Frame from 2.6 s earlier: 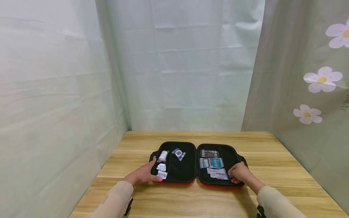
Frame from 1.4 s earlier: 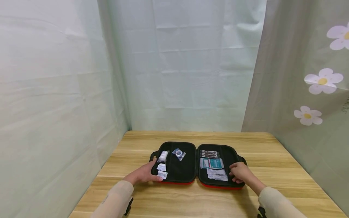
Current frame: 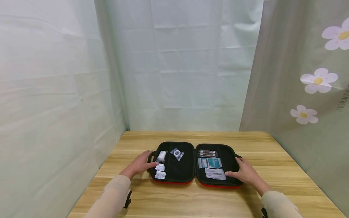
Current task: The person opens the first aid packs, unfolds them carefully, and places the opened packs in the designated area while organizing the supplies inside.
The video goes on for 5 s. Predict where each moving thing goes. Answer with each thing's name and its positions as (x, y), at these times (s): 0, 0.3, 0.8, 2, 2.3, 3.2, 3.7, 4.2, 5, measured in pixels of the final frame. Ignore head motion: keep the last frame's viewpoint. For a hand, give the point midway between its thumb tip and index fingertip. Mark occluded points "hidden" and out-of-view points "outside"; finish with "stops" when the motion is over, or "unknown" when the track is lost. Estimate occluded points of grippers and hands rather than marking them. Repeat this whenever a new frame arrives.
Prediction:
white gauze roll: (161, 156) (161, 156) (161, 156) (162, 155) (162, 155) (162, 154) (162, 154) (163, 154) (161, 143)
left hand: (149, 158) (149, 152) (150, 149) (155, 152) (155, 153) (156, 154) (155, 154) (157, 158) (153, 144)

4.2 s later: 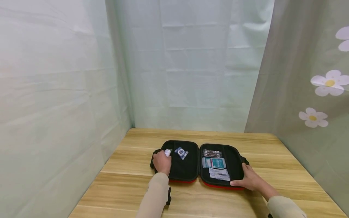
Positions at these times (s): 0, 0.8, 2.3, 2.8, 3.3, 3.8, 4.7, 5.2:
white gauze roll: (167, 153) (165, 141) (169, 146) (172, 148) (176, 151) (175, 151) (178, 150) (182, 149)
left hand: (161, 156) (157, 142) (160, 147) (163, 150) (167, 150) (164, 148) (169, 150) (169, 146)

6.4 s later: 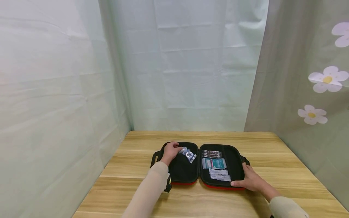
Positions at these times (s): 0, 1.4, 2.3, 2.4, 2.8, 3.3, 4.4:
tape roll in clear wrapper: (189, 155) (187, 155) (173, 147) (170, 147) (166, 149) (167, 153) (171, 156)
left hand: (175, 147) (179, 152) (164, 146) (161, 145) (156, 148) (157, 152) (163, 155)

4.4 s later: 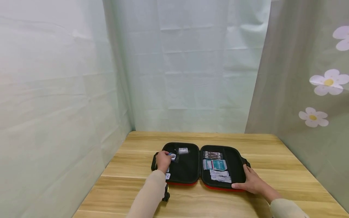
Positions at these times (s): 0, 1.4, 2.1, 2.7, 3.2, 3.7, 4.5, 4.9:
tape roll in clear wrapper: (172, 157) (182, 160) stops

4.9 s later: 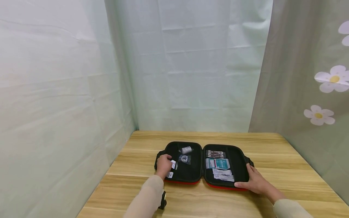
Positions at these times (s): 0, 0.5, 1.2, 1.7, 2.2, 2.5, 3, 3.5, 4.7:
small white packet: (174, 165) (175, 165) (180, 166) stops

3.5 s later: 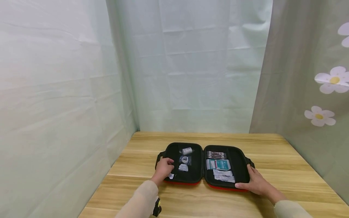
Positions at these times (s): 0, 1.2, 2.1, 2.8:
left hand: (167, 165) (164, 168) (165, 173) unknown

